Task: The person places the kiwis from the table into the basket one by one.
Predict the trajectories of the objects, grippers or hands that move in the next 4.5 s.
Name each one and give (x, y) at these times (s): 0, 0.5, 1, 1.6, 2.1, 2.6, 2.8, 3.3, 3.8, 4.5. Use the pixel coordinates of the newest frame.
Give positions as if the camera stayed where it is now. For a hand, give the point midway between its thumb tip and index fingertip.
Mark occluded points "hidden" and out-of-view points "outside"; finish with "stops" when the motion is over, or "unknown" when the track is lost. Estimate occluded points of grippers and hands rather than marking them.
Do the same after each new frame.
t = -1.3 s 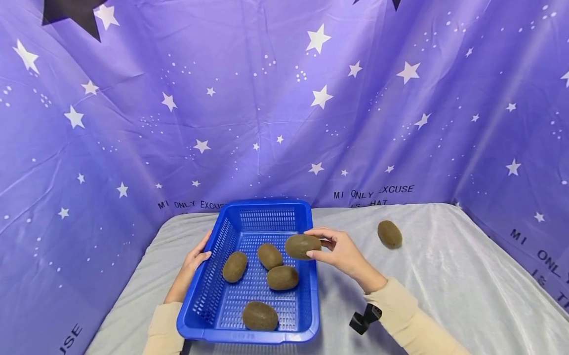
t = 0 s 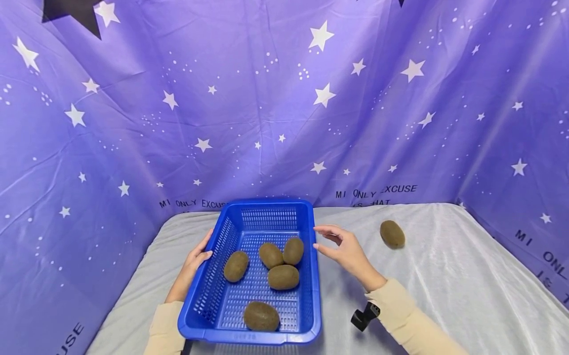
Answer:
brown kiwi: (392, 234) (392, 234) (392, 233) (393, 233) (392, 232) (384, 227) (373, 225) (355, 228) (333, 236) (306, 256)
right hand: (319, 238) (363, 232) (396, 223) (396, 225) (398, 229) (389, 224) (379, 223) (358, 225) (337, 234) (308, 255)

